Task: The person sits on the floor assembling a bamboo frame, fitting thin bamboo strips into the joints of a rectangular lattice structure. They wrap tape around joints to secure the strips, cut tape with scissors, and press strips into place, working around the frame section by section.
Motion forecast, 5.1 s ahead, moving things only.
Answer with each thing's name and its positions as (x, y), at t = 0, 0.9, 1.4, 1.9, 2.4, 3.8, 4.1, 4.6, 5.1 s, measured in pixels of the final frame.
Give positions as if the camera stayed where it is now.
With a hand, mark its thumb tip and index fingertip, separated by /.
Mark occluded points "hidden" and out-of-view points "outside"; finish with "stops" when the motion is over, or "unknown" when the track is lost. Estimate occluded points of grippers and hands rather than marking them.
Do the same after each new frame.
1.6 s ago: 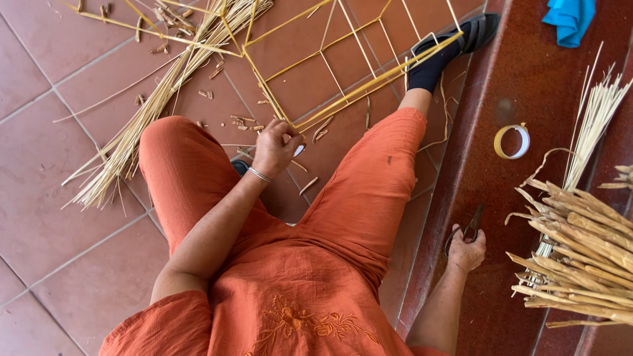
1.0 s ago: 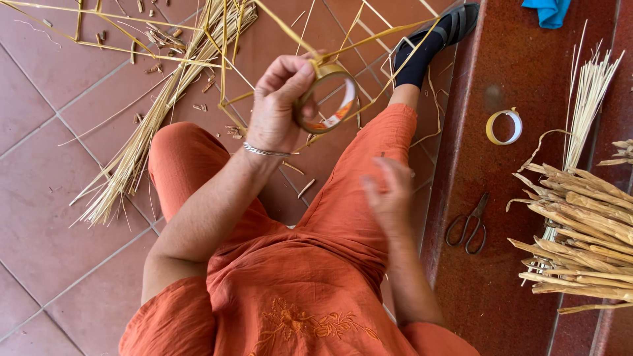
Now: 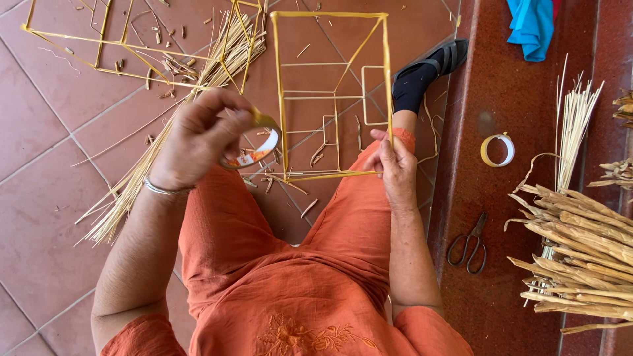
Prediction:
yellow box-shaped lattice frame: (331, 97) (319, 90) (319, 90) (319, 90) (320, 89) (314, 84) (316, 83) (327, 83) (330, 73)
yellow tape roll with orange-printed core: (249, 140) (260, 190) (252, 166) hidden hidden hidden hidden hidden (281, 97)
left hand: (244, 117)/(247, 115) (268, 208)/(268, 171) (210, 177)/(231, 168) (270, 99)/(245, 88) (276, 99)/(253, 93) (291, 98)/(279, 93) (286, 89)/(275, 89) (273, 76)/(270, 79) (276, 90)/(263, 67)
right hand: (389, 139)/(376, 133) (288, 183)/(290, 182) (307, 145)/(308, 146) (362, 85)/(368, 88) (357, 87)/(366, 91) (343, 88)/(351, 83) (394, 85)/(406, 62) (457, 246)/(472, 246) (465, 243)/(477, 243)

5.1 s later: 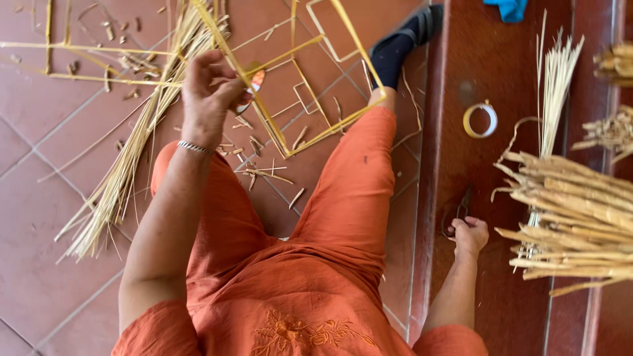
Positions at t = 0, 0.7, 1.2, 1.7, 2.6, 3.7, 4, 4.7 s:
yellow box-shaped lattice frame: (292, 59) (287, 57) (277, 56) (279, 57) (272, 57) (297, 79) (276, 72) (273, 55)
yellow tape roll with orange-printed core: (247, 89) (249, 105) (252, 107) (255, 99) (248, 145) (274, 94) (256, 64) (244, 53)
dark metal scissors: (460, 214) (288, 125) (257, 115) (263, 115) (325, 100) (462, 224) stops
left hand: (241, 81)/(223, 58) (250, 82)/(248, 80) (255, 80)/(253, 78) (258, 79)/(253, 79) (254, 135)/(253, 131) (269, 56)/(262, 57) (248, 18)/(244, 20) (231, 26)/(229, 29)
right hand: (454, 217)/(466, 215) (323, 105)/(303, 122) (274, 80)/(288, 116) (268, 93)/(293, 123) (376, 108)/(347, 80) (426, 187)/(436, 180) (318, 170)/(325, 158) (339, 120)/(331, 121)

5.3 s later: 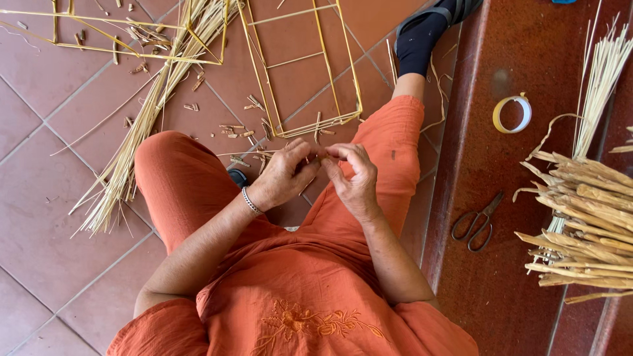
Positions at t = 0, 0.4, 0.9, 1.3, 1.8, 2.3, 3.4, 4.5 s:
yellow box-shaped lattice frame: (297, 49) (297, 49) (297, 49) (297, 49) (302, 55) (303, 56) (293, 25) (293, 27)
yellow tape roll with orange-printed core: (311, 158) (317, 173) (329, 141) (326, 133) (322, 138) (265, 146) (241, 137) (267, 137)
left hand: (314, 167)/(316, 157) (318, 186)/(314, 161) (318, 156)/(317, 149) (321, 141)/(320, 134) (316, 149)/(316, 139) (281, 144)/(265, 147) (289, 126)/(288, 124) (310, 128)/(312, 121)
right hand: (327, 161)/(329, 153) (331, 171)/(332, 170) (356, 120)/(361, 126) (357, 113)/(365, 119) (360, 111)/(360, 104) (359, 111)/(359, 106) (360, 96)/(371, 95) (321, 102)/(317, 103)

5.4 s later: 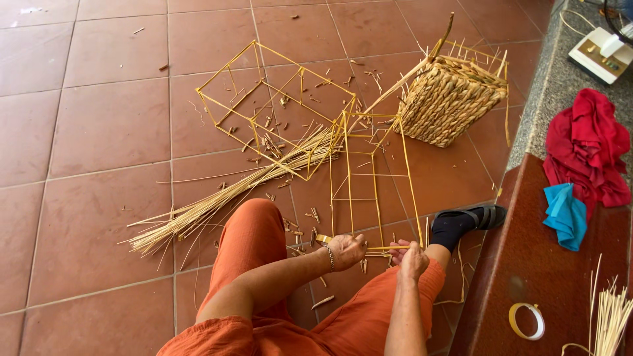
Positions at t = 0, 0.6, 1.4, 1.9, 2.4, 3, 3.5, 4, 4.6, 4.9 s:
yellow box-shaped lattice frame: (374, 180) (375, 186) (367, 195) (368, 203) (370, 201) (374, 201) (373, 200) (371, 198) (402, 211) (399, 212)
yellow tape roll with orange-printed core: (323, 239) (314, 246) (325, 260) hidden hidden hidden hidden hidden (380, 232) (381, 202)
dark metal scissors: hidden hidden outside outside (372, 313) (357, 289) (354, 285) outside outside outside
left hand: (356, 253)/(361, 247) (350, 253)/(360, 243) (335, 247)/(339, 225) (339, 252)/(341, 245) (336, 256)/(332, 252) (337, 256)/(333, 255) (332, 262)/(329, 261) (344, 270)/(342, 268) (389, 214)/(388, 213) (394, 172)/(392, 175)
right hand: (413, 237)/(399, 236) (409, 232)/(389, 229) outside outside (370, 325)/(356, 308) (348, 290)/(349, 283) (342, 287)/(343, 282) outside outside (434, 345)/(441, 336)

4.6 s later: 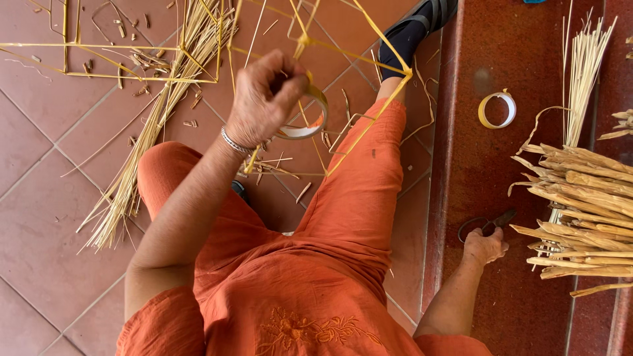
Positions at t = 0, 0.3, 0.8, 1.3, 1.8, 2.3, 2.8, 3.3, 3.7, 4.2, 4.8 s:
yellow box-shaped lattice frame: (316, 69) (316, 71) (296, 53) (291, 36) (295, 42) (295, 42) (298, 34) (299, 34) (297, 31) stops
yellow tape roll with orange-printed core: (300, 112) (284, 73) (249, 29) (229, 100) (302, 148) (316, 144) (325, 117) (325, 115) (273, 134) hidden hidden
left hand: (300, 83)/(299, 82) (276, 20)/(276, 25) outside (199, 54)/(202, 58) (302, 154)/(311, 135) (307, 173)/(305, 146) (316, 129)/(316, 115) (313, 136)/(315, 116) (277, 138)/(274, 129) (266, 115)/(236, 120) (263, 121)/(259, 112)
right hand: (476, 231)/(497, 229) (412, 182)/(418, 169) (353, 136)/(351, 138) (370, 68)/(357, 71) (318, 152)/(322, 139) (349, 122)/(349, 123) (369, 88)/(373, 86) (369, 82)/(393, 64) (369, 82)/(387, 77) (370, 84)/(384, 84) (366, 88)/(359, 85)

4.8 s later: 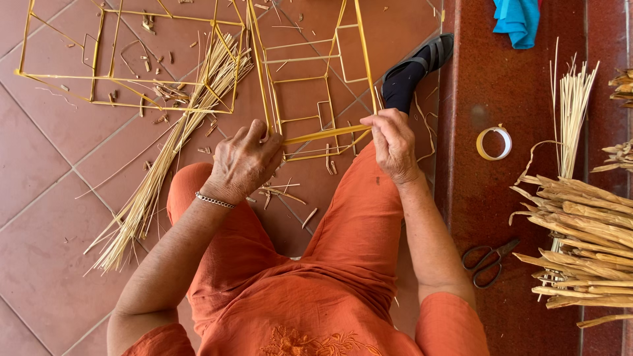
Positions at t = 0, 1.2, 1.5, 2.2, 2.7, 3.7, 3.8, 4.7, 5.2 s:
yellow box-shaped lattice frame: (315, 71) (305, 72) (306, 73) (304, 77) (299, 78) (290, 79) (290, 80) (298, 93) (298, 92)
yellow tape roll with orange-printed core: hidden (246, 163) (259, 166) (274, 170) (263, 174) hidden hidden hidden hidden
dark metal scissors: (489, 261) (489, 261) (489, 261) (489, 261) (489, 261) (485, 255) (485, 254) (358, 221) (339, 214)
left hand: (278, 150)/(275, 142) (312, 158)/(303, 156) (326, 159)/(315, 160) (336, 166)/(328, 164) (325, 164)/(316, 162) (306, 172)/(303, 167) (305, 168)/(301, 166) (302, 173)/(291, 161) (302, 181)/(297, 177)
right hand: (374, 122)/(367, 120) (389, 103)/(382, 102) (387, 109)/(406, 97) (388, 99)/(374, 105) (333, 146)/(318, 149) (472, 252)/(493, 257) (472, 253)/(492, 258) (367, 233)/(346, 201) (338, 224)/(331, 189)

